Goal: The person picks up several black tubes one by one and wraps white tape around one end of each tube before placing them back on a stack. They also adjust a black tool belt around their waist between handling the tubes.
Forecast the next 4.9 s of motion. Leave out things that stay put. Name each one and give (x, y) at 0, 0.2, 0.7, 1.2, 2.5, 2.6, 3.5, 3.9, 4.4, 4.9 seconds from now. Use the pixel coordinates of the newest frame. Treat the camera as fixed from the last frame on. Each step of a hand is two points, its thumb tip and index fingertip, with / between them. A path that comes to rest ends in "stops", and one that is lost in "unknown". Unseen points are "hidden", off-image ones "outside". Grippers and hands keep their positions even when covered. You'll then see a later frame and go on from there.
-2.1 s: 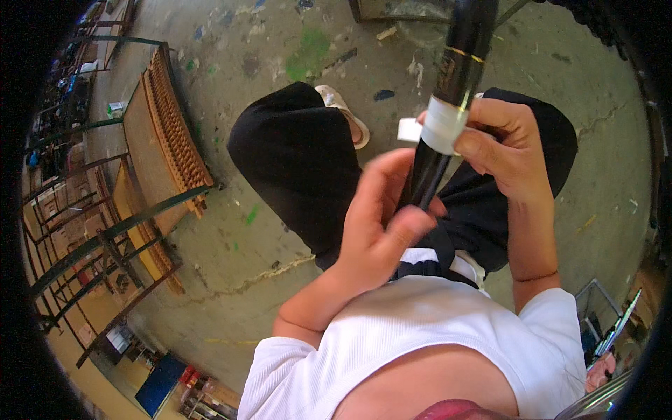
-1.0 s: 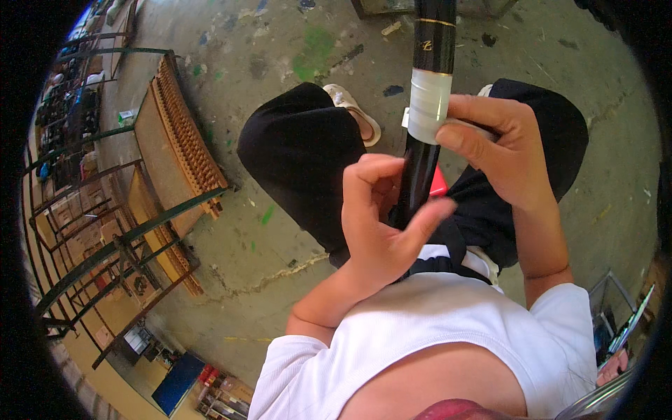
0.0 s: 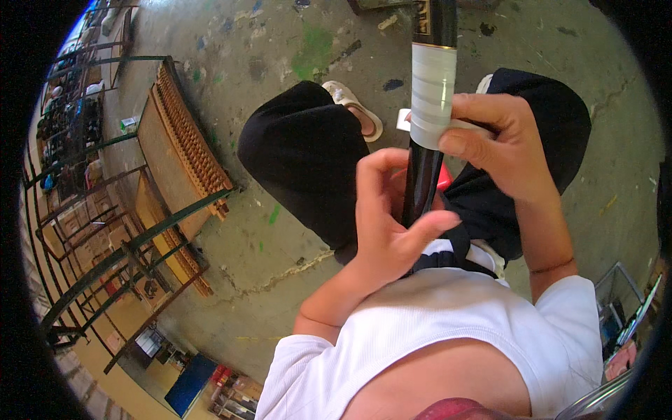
black tube with gold markings: (432, 103) (440, 114) (442, 111) (446, 100) (451, 98) (426, 103) (401, 64) outside hidden outside
roll of white tape: (458, 126) (409, 147) (411, 120) (414, 107) (475, 114) (459, 118) (369, 116) hidden hidden hidden
left hand: (422, 209)/(421, 160) (405, 189)/(436, 166) (404, 198)/(419, 145) (441, 195)/(407, 144) (397, 180)/(453, 168) (389, 178)/(447, 165) (340, 155)/(436, 129) (266, 25)/(263, 2) outside outside
right hand: (439, 146)/(422, 121) (441, 144)/(416, 121) (452, 130)/(421, 104) (456, 132)/(427, 104) (440, 155)/(428, 130) (439, 148)/(432, 130) (420, 78)/(391, 100) (381, 76)/(380, 75) (385, 66)/(382, 66) (380, 55)/(379, 57)

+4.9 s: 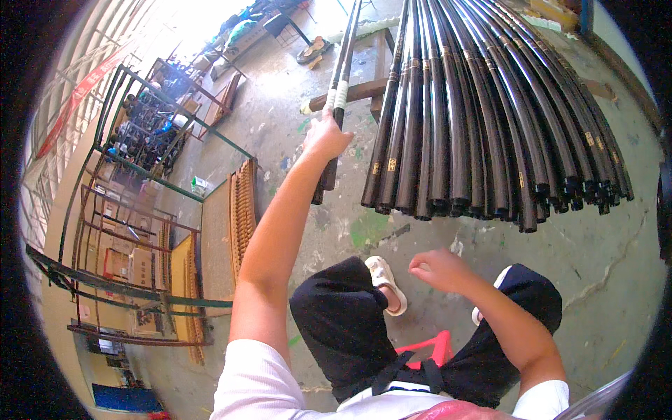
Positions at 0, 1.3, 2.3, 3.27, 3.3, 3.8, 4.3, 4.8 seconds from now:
black tube with gold markings: (341, 92) (338, 106) (338, 106) hidden hidden hidden hidden hidden
black tube with gold markings: hidden (427, 117) (414, 237) (356, 330) (355, 334) (402, 340) (399, 349) (398, 353)
roll of white tape: hidden hidden hidden (400, 360) (400, 361) (403, 363) (408, 359) (414, 374)
left hand: (350, 135)/(323, 106) (459, 108)/(419, 99) (419, 282)/(424, 250) (384, 378)/(367, 356) (380, 380)/(362, 352) (392, 378)/(363, 362) (395, 380)/(373, 362) (397, 384)/(374, 365)
right hand: (412, 272)/(413, 270) (410, 278)/(410, 274) (420, 279)/(413, 260) (406, 376)/(406, 364) (409, 375)/(408, 365) (394, 373)/(407, 377) stops

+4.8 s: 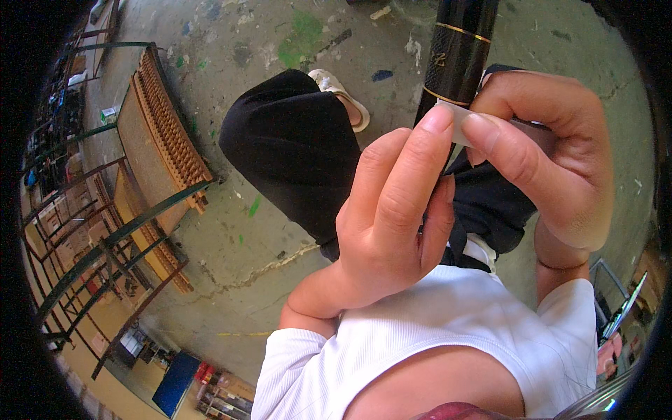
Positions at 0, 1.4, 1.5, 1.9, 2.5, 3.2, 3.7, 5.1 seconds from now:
black tube with gold markings: (448, 92) (442, 117) (431, 123) (401, 124) (402, 119) (401, 125) (414, 122) (445, 101)
roll of white tape: (509, 126) (506, 129) (495, 126) (535, 168) (510, 130) (501, 136) (501, 130) (419, 113)
left hand: (447, 180)/(422, 112) (447, 196)/(381, 98) (451, 201)/(393, 114) (433, 191)/(395, 155) (392, 168)/(397, 138) (386, 182)/(416, 145) (401, 188)/(410, 144) (449, 203)/(408, 147)
right hand: (480, 134)/(488, 154) (475, 138)/(476, 143) (490, 136)/(488, 136) (536, 169)/(542, 184) (500, 121)/(516, 139) (484, 138)/(511, 146) (468, 136)/(494, 142) (462, 129)/(438, 103)

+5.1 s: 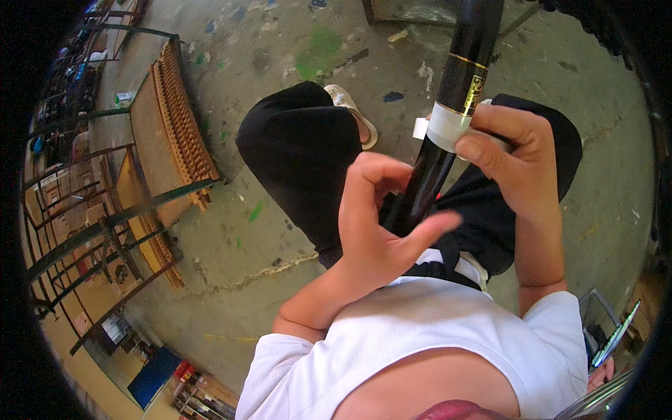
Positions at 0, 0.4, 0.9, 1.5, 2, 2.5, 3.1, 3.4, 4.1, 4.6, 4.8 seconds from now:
black tube with gold markings: (449, 121) (442, 115) (457, 125) (446, 126) (464, 133) (468, 127) (462, 122) (455, 114) (450, 116) (462, 125) (447, 121)
roll of white tape: (426, 129) (469, 135) (413, 138) (413, 131) (421, 149) (427, 132) (427, 117) (473, 126) (471, 127) (470, 148) (460, 144)
left hand: (447, 211)/(413, 159) (437, 213)/(412, 160) (414, 203)/(426, 170) (417, 203)/(422, 169) (424, 229)/(423, 180) (428, 218)/(425, 167) (414, 227)/(433, 174) (423, 214)/(404, 145) (432, 208)/(413, 153) (421, 191)/(424, 161) (439, 200)/(412, 158)
right hand: (462, 145)/(443, 123) (454, 147)/(435, 118) (449, 152)/(427, 122) (449, 155)/(426, 129) (455, 172)/(431, 146) (455, 161)/(438, 131) (467, 146)/(438, 118) (457, 139)/(442, 118) (452, 143)/(432, 120) (443, 173)/(421, 138) (438, 165)/(424, 139)

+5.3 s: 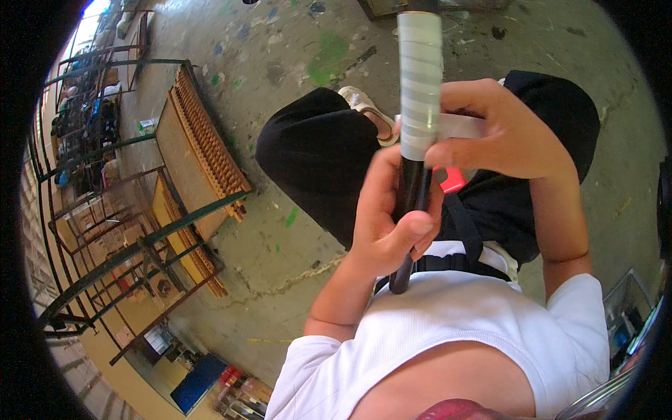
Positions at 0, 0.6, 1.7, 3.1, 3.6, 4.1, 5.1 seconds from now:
black tube with gold markings: (420, 121) (365, 119) outside outside outside outside hidden
black tube with gold markings: hidden hidden hidden outside outside (338, 5) (382, 102)
roll of white tape: (454, 127) (465, 119) hidden hidden hidden (437, 39) (455, 105)
left hand: (418, 213)/(423, 154) (401, 191)/(375, 133) (266, 31)/(250, 11) outside unknown
right hand: (431, 157)/(425, 138) (440, 82)/(431, 87) (405, 77)/(405, 80) (404, 66)/(404, 67) (407, 54)/(406, 55) (455, 60)/(421, 17) (465, 127)/(466, 123)

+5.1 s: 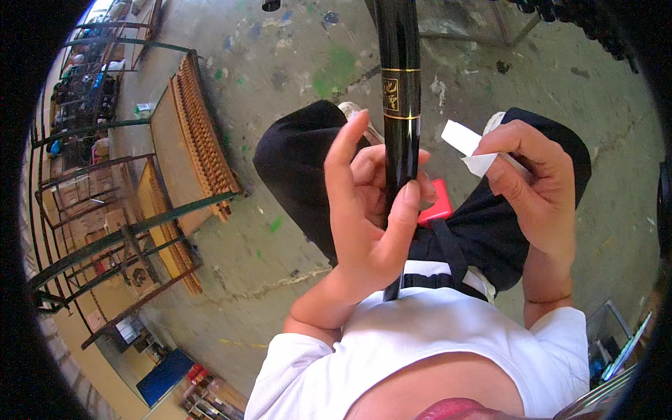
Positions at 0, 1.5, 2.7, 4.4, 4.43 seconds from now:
black tube with gold markings: (401, 131) (469, 148) (471, 156) (418, 171) (418, 171)
roll of white tape: (470, 144) (509, 186) (512, 181) (505, 184) (505, 186)
left hand: (420, 189)/(383, 120) (447, 213)/(431, 162) (443, 215)/(418, 161) (404, 207)/(419, 178) (408, 206)/(417, 177)
right hand: (478, 167)/(478, 162) (475, 182)/(482, 192) (476, 180)/(482, 188) (498, 180)/(516, 192) (499, 184)/(517, 196)

